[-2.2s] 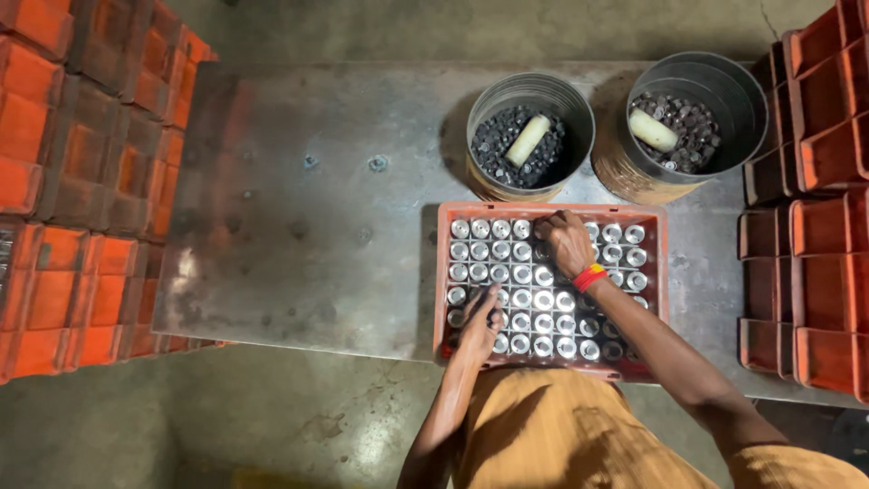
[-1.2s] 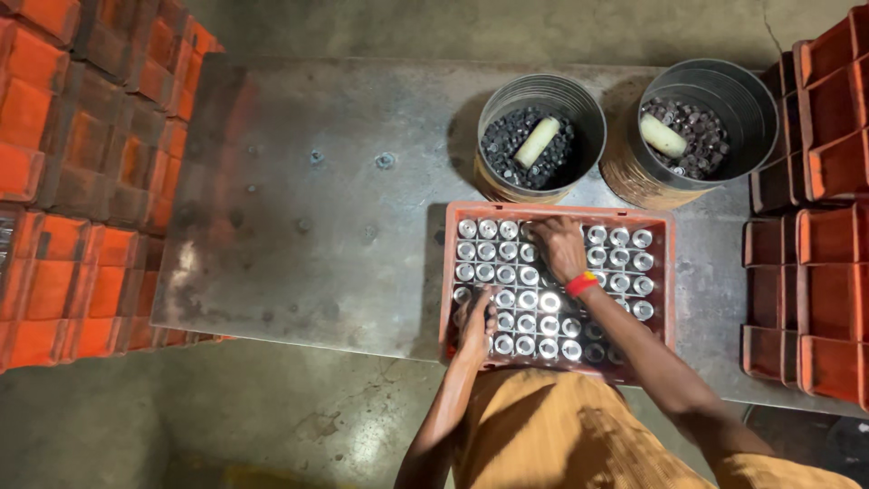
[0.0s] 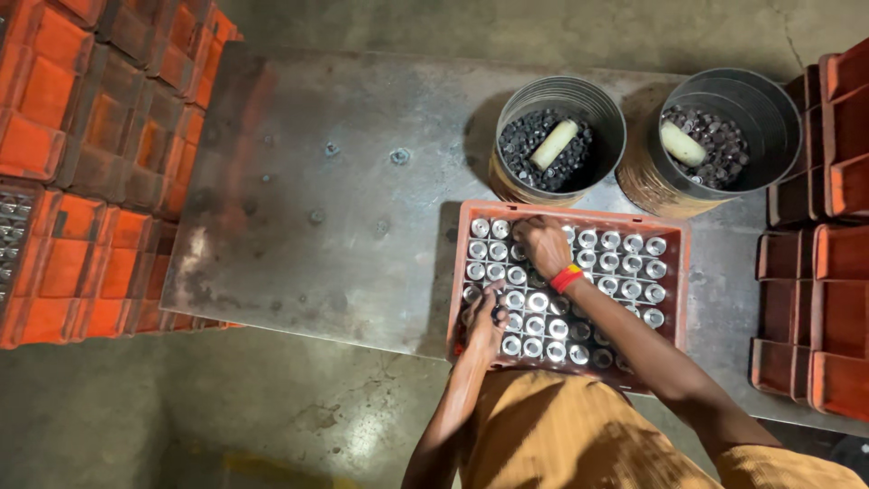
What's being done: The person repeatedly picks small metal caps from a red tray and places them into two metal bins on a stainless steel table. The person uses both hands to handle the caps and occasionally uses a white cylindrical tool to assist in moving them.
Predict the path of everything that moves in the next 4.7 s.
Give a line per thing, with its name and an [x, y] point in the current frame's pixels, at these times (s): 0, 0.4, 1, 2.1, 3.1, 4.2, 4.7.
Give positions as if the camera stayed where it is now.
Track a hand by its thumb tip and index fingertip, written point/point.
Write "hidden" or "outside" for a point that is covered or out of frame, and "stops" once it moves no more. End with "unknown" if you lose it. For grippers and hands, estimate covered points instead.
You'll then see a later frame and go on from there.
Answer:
white cylindrical tool: [553, 144] [553, 144] [553, 144] [553, 144] [553, 144] [624, 234] [687, 365]
left hand: [491, 287]/[500, 281] [493, 283]/[498, 277] [487, 288]/[498, 283] [486, 292]/[487, 294] [489, 275]/[463, 261] [472, 260]/[454, 271] [460, 258]/[450, 270]
right hand: [522, 236]/[517, 231] [508, 269]/[503, 261] [502, 233]/[496, 225] [474, 227]/[469, 222] [578, 195]/[579, 188] [657, 222]/[647, 203] [676, 376]/[708, 352]

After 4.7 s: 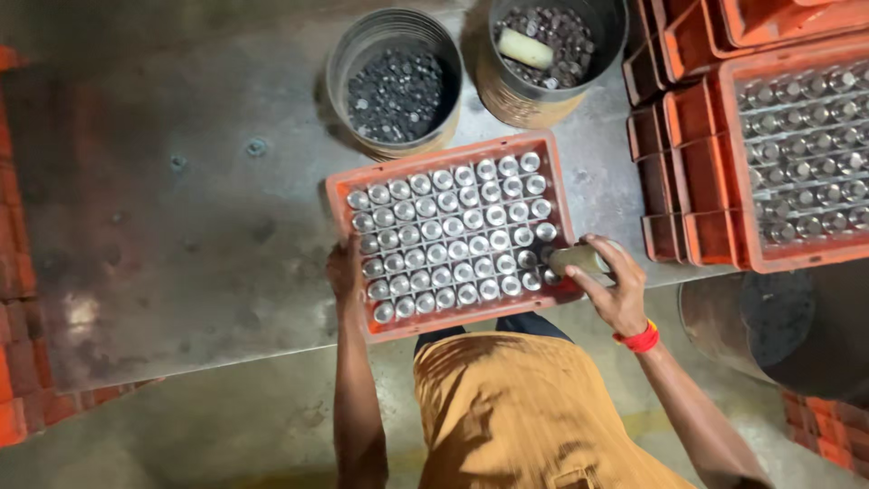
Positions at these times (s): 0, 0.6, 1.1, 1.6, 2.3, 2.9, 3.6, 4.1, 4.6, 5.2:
white cylindrical tool: [578, 259] [555, 269] [566, 256] [568, 225] [555, 175] [545, 139] [502, 148] [493, 178] [487, 210] [514, 225]
right hand: [572, 273]/[591, 242] [540, 285]/[544, 263] [554, 263]/[560, 242] [552, 232]/[562, 220] [551, 181]/[568, 156] [542, 147]/[557, 122] [486, 161]/[486, 134] [477, 190]/[478, 170] [483, 223]/[482, 199] [504, 234]/[511, 213]

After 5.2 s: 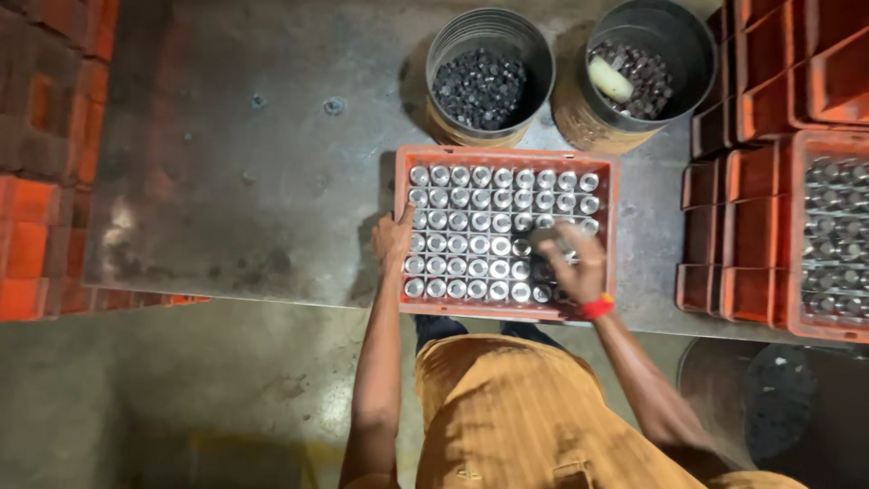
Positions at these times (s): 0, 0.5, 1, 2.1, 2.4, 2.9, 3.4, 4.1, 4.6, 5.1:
white cylindrical tool: [557, 242] [542, 271] [542, 293] [577, 300] [612, 280] [617, 282] [606, 274] [600, 269] [585, 256] [574, 235]
left hand: [414, 201]/[393, 211] [414, 201]/[396, 213] [413, 205]/[396, 217] [486, 239]/[474, 224] [533, 265]/[546, 252] [555, 257]/[552, 260] [551, 253]/[549, 253] [536, 254]/[527, 251] [540, 237]/[530, 238] [424, 238]/[415, 232]
right hand: [545, 248]/[557, 230] [530, 285]/[534, 263] [534, 306]/[532, 290] [566, 311]/[576, 296] [609, 286]/[638, 261] [615, 284]/[643, 261] [606, 276]/[632, 253] [598, 271]/[621, 245] [581, 257]/[603, 230] [565, 243]/[581, 219]

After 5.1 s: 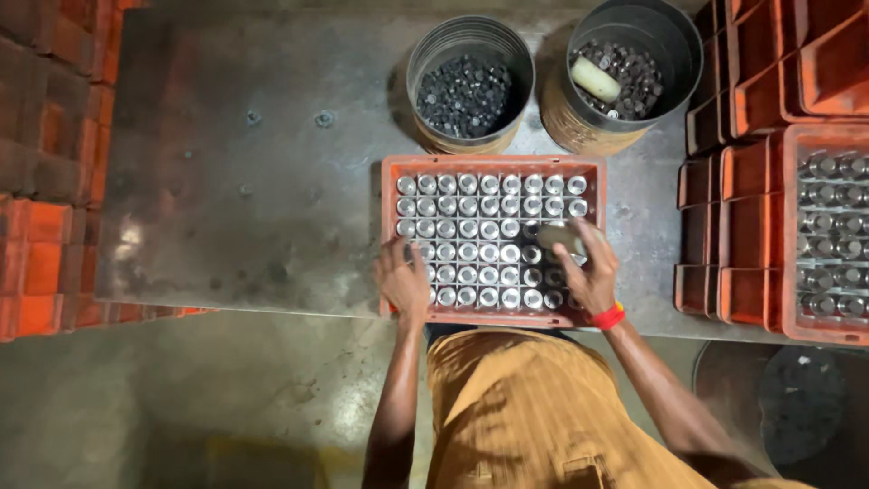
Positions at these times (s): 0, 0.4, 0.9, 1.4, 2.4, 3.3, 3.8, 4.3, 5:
white cylindrical tool: [563, 239] [550, 256] [482, 223] [493, 196] [510, 177] [494, 267] [487, 297] [461, 300] [450, 261]
left hand: [415, 245]/[407, 240] [404, 215]/[386, 222] [410, 210]/[392, 218] [412, 212]/[394, 221] [414, 210]/[398, 220] [413, 209]/[395, 217] [415, 210]/[399, 220] [403, 207]/[393, 213] [405, 259]/[395, 252]
right hand: [554, 246]/[569, 222] [534, 265]/[539, 243] [472, 235]/[469, 207] [493, 204]/[509, 178] [505, 181]/[517, 155] [486, 278]/[495, 257] [485, 314]/[476, 293] [461, 316]/[453, 299] [450, 277]/[452, 257]

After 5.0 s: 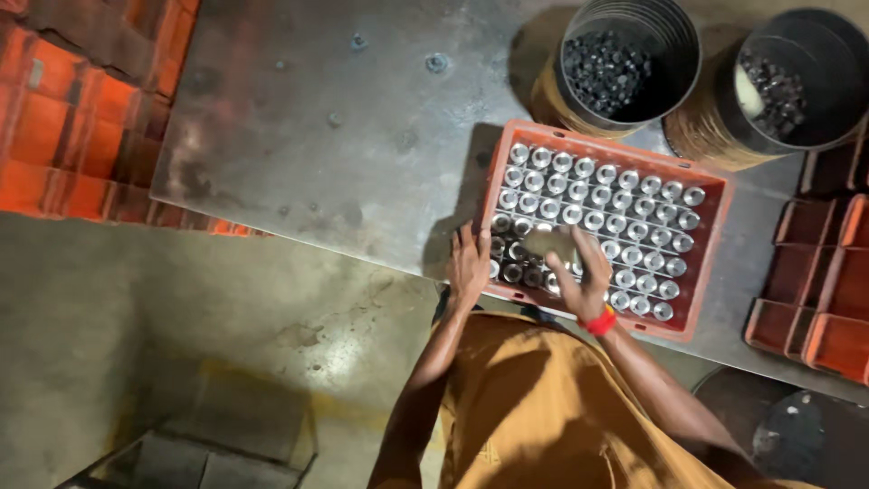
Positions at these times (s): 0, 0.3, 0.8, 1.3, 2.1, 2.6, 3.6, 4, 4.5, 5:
white cylindrical tool: [549, 244] [546, 231] [567, 218] [570, 202] [556, 151] [565, 137] [527, 194] [553, 206] [547, 224] [536, 251]
left hand: [486, 231]/[472, 221] [484, 233]/[471, 224] [480, 233]/[467, 223] [484, 234]/[471, 223] [480, 231]/[468, 221] [479, 230]/[468, 221] [476, 226]/[467, 219] [478, 227]/[470, 219] [480, 227]/[472, 219] [461, 221]/[458, 224]
right hand: [542, 261]/[553, 240] [533, 250]/[546, 231] [557, 228]/[571, 207] [561, 210]/[574, 184] [546, 158]/[556, 129] [553, 148]/[575, 116] [520, 201]/[528, 173] [543, 217]/[554, 192] [536, 236]/[544, 208] [529, 258]/[537, 233]

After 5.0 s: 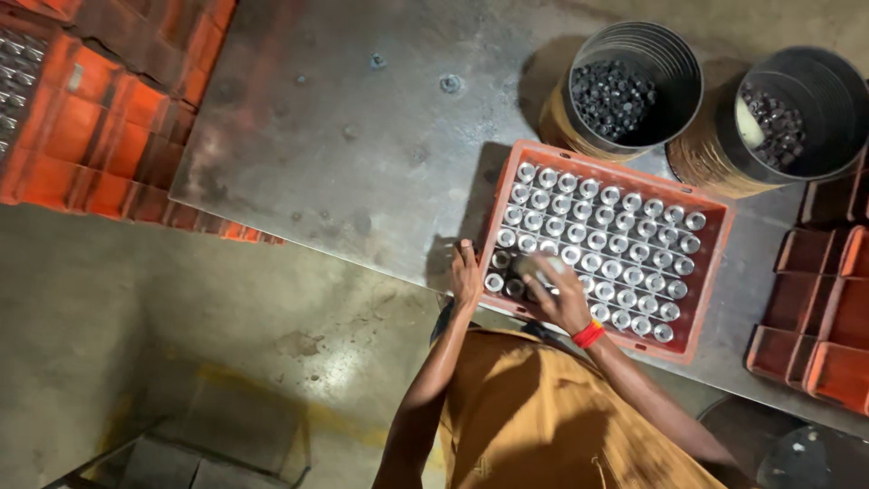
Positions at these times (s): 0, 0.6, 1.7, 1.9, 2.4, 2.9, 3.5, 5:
white cylindrical tool: [539, 268] [534, 290] [665, 350] [669, 301] [625, 227] [645, 234] [732, 302] [600, 105]
left hand: [467, 237]/[464, 240] [471, 240]/[465, 243] [456, 247]/[452, 245] [461, 247]/[453, 242] [460, 246]/[451, 240] [465, 249]/[458, 242] [465, 255]/[459, 248] [450, 235]/[439, 228]
right hand: [532, 275]/[541, 250] [529, 308]/[524, 283] [648, 355]/[667, 339] [665, 310]/[702, 290] [614, 239]/[636, 213] [635, 239]/[661, 219] [728, 302]/[784, 299] [590, 120]/[585, 79]

